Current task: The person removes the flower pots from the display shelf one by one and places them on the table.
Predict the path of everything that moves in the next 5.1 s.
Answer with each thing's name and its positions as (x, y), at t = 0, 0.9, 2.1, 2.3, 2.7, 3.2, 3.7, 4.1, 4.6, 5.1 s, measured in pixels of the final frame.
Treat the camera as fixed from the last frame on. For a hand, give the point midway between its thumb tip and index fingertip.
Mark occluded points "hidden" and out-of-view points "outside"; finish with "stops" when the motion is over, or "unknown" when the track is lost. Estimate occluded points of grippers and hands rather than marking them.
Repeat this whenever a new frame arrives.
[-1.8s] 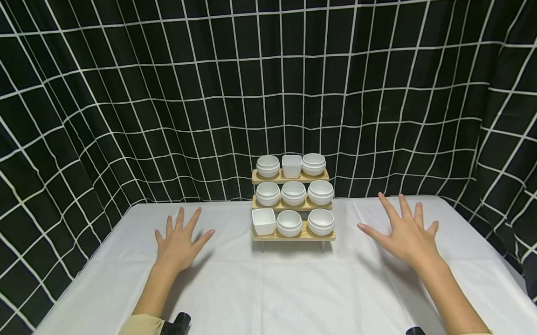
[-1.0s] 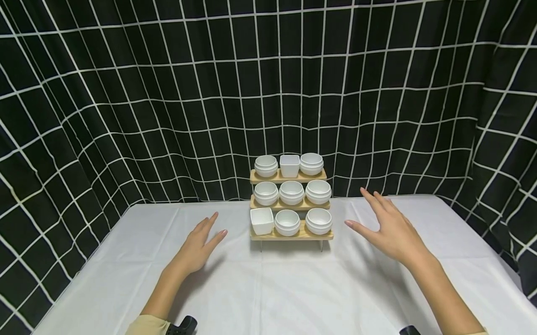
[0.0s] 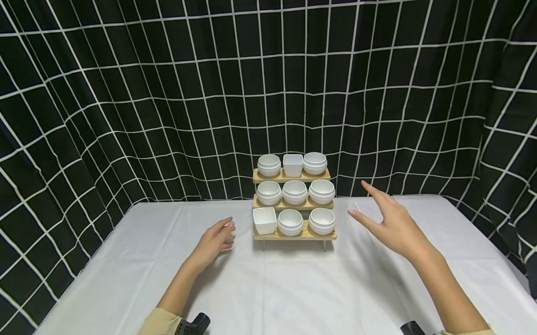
left hand: (248, 216) (258, 216) (266, 223) stops
right hand: (359, 192) (349, 176) (323, 164) (319, 162) (312, 159) (305, 155) (297, 153) (290, 151) (282, 150) (282, 151)

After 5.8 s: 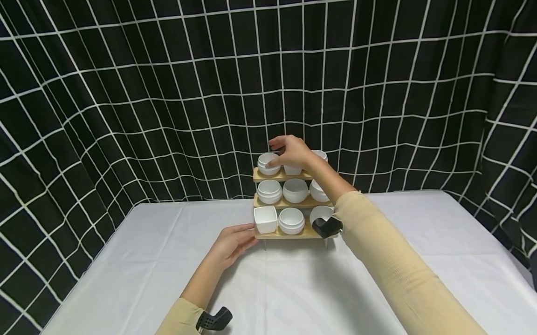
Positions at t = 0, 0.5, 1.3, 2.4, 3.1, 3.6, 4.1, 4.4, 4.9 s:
round white ceramic flower pot: (268, 164) (268, 164) (268, 163) (270, 149) (274, 145) (276, 150) (277, 155) (278, 159) (282, 162)
right hand: (280, 155) (277, 161) (277, 163) (279, 150) (283, 146) (285, 151) (285, 157) (287, 161) (289, 162)

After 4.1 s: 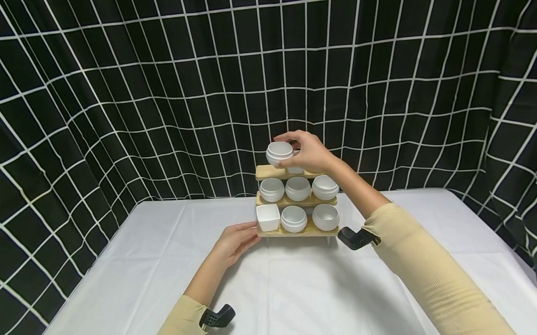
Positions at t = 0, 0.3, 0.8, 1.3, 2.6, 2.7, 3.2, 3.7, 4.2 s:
round white ceramic flower pot: (279, 154) (281, 158) (285, 160) (286, 167) (290, 197) (291, 199) (290, 209) (288, 218) (284, 227)
right hand: (288, 155) (289, 159) (292, 161) (293, 167) (296, 193) (296, 195) (296, 206) (293, 213) (292, 222)

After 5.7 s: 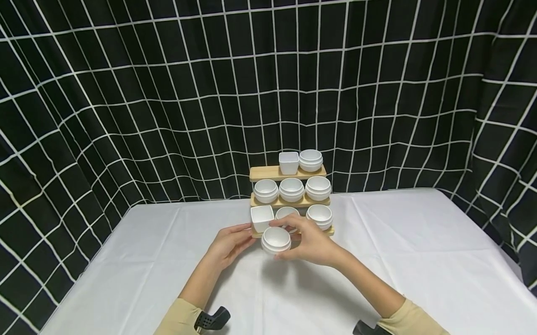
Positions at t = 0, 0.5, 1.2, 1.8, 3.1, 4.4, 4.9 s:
round white ceramic flower pot: (276, 241) (273, 247) (270, 255) (270, 260) (267, 264) stops
right hand: (285, 234) (283, 238) (279, 247) (280, 253) (277, 256) (281, 247) (282, 243)

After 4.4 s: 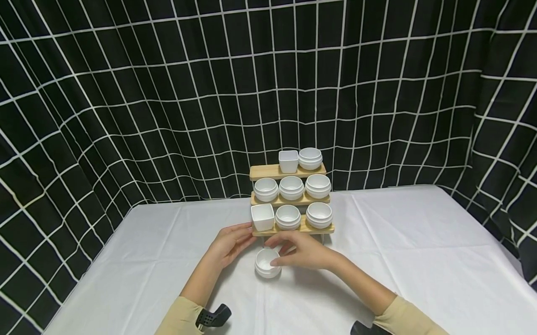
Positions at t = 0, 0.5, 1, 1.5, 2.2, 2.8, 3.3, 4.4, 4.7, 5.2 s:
right hand: (281, 246) (283, 241) (286, 235) (292, 228) (303, 212) (311, 199) (314, 190) (309, 158) (308, 152) (305, 148)

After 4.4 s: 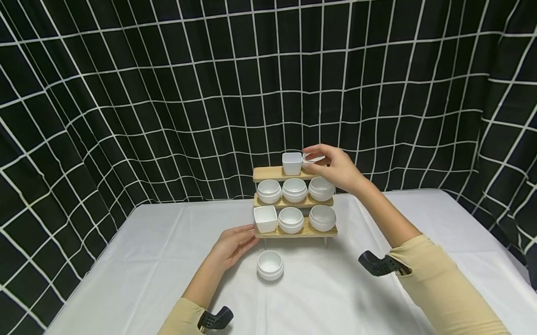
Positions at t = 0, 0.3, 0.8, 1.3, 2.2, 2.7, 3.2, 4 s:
right hand: (312, 160) (312, 154) (309, 150) (306, 151) (300, 158) (299, 158) (295, 162) (292, 161)

